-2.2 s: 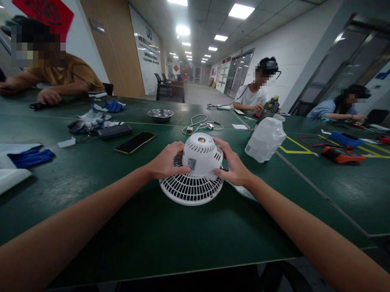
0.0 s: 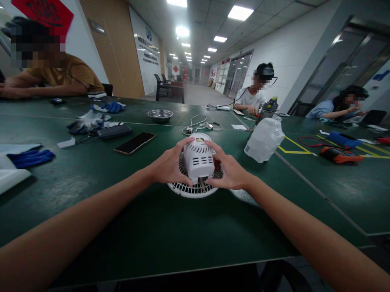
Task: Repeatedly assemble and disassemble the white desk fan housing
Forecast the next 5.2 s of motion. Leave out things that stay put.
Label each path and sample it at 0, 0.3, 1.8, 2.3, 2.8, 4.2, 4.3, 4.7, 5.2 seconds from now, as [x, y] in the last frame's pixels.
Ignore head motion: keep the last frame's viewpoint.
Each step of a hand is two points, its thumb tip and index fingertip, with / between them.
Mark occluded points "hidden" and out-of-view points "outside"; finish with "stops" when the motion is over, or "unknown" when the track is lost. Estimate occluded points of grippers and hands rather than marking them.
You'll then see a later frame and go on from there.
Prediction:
white round fan grille with motor: [194, 176] [194, 174] [201, 154] [193, 151] stops
white vented dome motor cover: [199, 159] [203, 155] [212, 152] [237, 148] [238, 149] [279, 125] [274, 124] [253, 121] [226, 147]
left hand: [192, 184]/[193, 138] [193, 164]/[191, 135] [182, 147]/[181, 149] [178, 147]/[176, 148] stops
right hand: [205, 182]/[204, 141] [206, 176]/[211, 134] [226, 145]/[230, 140] [241, 146]/[248, 135] [255, 146]/[273, 140] [273, 134]/[289, 130] unknown

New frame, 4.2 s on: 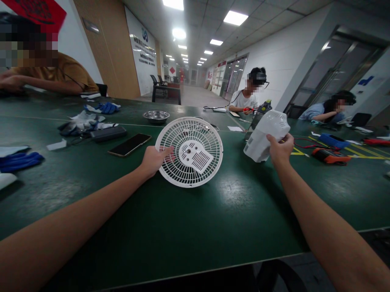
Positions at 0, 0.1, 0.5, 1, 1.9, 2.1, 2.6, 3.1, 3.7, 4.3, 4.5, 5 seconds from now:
white round fan grille with motor: [189, 152] [189, 153] [189, 152] [190, 153] [199, 150] [192, 163] [186, 172] [187, 172] [187, 173] [186, 180] stops
white vented dome motor cover: [274, 127] [269, 127] [249, 123] [222, 148] hidden hidden [217, 147] [219, 145] [202, 145] [197, 156] stops
left hand: [173, 149]/[172, 149] [174, 149]/[173, 149] [174, 148]/[173, 150] [174, 148]/[173, 151] [166, 140]/[171, 149] [162, 138]/[174, 150] [174, 152]/[179, 152] [176, 150]/[177, 146] [179, 152]/[184, 145] [187, 169]/[188, 156] stops

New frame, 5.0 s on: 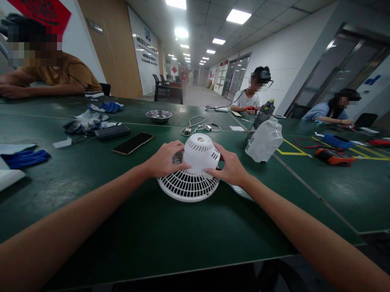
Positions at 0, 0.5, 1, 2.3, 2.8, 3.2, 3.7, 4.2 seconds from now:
white round fan grille with motor: [188, 178] [193, 175] [194, 175] [193, 167] [202, 143] [202, 154] [196, 152] [194, 151]
white vented dome motor cover: [200, 153] [197, 155] [197, 155] [205, 148] [210, 143] [224, 144] [236, 144] [236, 145]
left hand: [190, 166]/[191, 154] [188, 176]/[187, 134] [192, 176]/[191, 135] [179, 149]/[182, 144] [175, 143]/[180, 143] [183, 150]/[182, 149] [180, 150]/[179, 150] [180, 150]/[178, 149]
right hand: [205, 170]/[206, 140] [204, 175]/[205, 141] [204, 177]/[206, 141] [215, 163]/[218, 135] [221, 146]/[210, 146] unknown

